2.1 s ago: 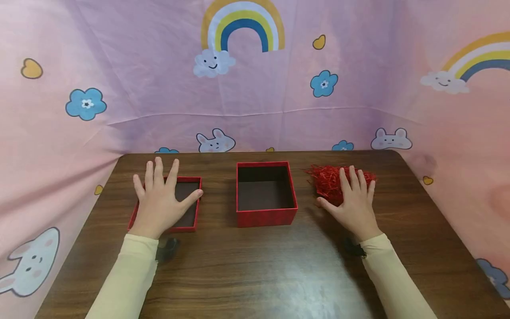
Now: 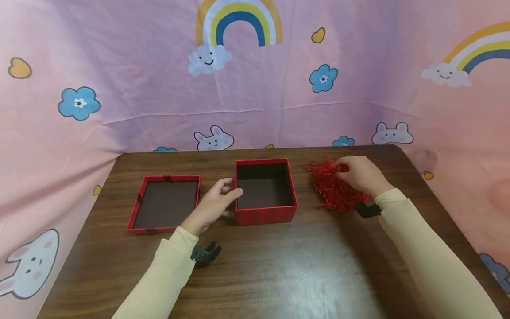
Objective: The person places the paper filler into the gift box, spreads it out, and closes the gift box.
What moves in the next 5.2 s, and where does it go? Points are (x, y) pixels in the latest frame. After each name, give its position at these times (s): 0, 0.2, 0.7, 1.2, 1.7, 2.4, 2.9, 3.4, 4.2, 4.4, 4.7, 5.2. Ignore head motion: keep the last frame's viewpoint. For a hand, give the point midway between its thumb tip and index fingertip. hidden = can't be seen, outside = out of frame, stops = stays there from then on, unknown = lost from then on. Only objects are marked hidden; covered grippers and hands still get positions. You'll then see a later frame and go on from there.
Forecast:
clump of red shredded paper filler: (333, 175) (335, 171) (336, 162) (343, 154) (348, 145) (353, 138) (346, 139) (325, 140) (268, 173) (265, 182) (259, 191) (254, 195)
right hand: (327, 170) (330, 163) (337, 150) (343, 141) (351, 130) (354, 124) (348, 123) (326, 127) (263, 160) (257, 171) (248, 188) (237, 201)

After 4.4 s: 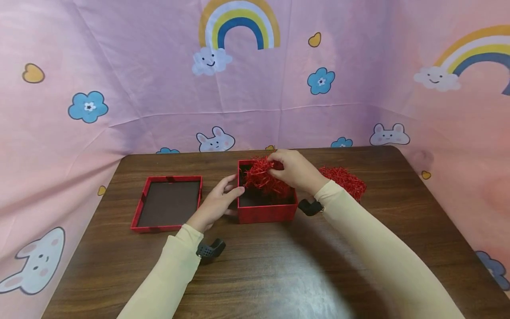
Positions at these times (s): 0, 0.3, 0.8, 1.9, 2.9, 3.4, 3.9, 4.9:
clump of red shredded paper filler: (267, 177) (262, 187) (257, 191) (256, 192) (262, 196) stops
clump of red shredded paper filler: (341, 184) (341, 184) (341, 184) (341, 184) (341, 184) (332, 188) (329, 186) (335, 179)
right hand: (259, 167) (251, 184) (241, 197) (242, 193) (332, 172) (325, 183) (325, 184) (333, 177)

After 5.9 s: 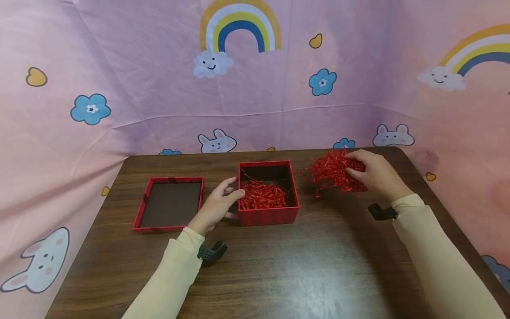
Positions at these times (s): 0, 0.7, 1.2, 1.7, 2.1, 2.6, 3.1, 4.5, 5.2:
clump of red shredded paper filler: (338, 171) (336, 167) (329, 160) (304, 165) (275, 178) (262, 189) stops
right hand: (337, 164) (333, 160) (326, 154) (300, 159) (270, 171) (250, 190) (249, 190) (252, 179) (240, 197)

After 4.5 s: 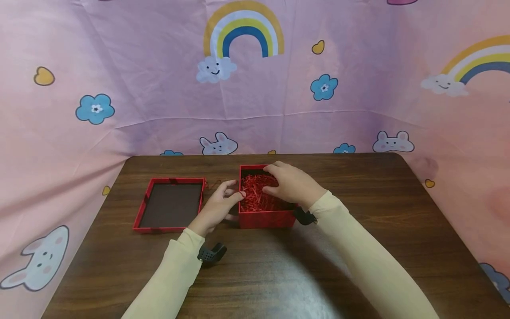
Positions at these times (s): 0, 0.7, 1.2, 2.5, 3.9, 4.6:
left hand: (233, 187) (232, 186) (233, 187) (233, 186) (231, 186) (219, 177)
right hand: (253, 182) (241, 199) (239, 203) (292, 186) (274, 174) (277, 177)

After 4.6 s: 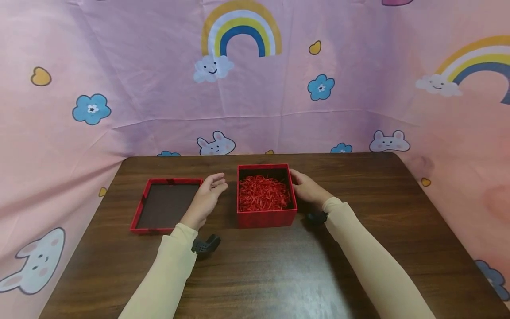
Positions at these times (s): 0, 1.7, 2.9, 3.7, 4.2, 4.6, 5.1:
red gift box lid with ribbon bow: (167, 206) (159, 202) (154, 206) (154, 206) (156, 205) (157, 205) (167, 195)
left hand: (217, 177) (149, 177) (222, 171) (217, 171) unknown

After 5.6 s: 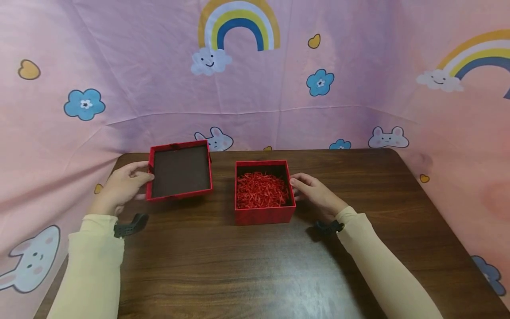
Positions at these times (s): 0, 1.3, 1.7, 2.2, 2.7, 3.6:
red gift box lid with ribbon bow: (180, 171) (263, 144) (270, 134) (268, 142) (265, 167) (266, 182)
left hand: (146, 168) (224, 140) (231, 135) (226, 143) (229, 183) (233, 196)
right hand: (280, 180) (283, 147) (291, 133) (291, 147) (285, 178) (282, 193)

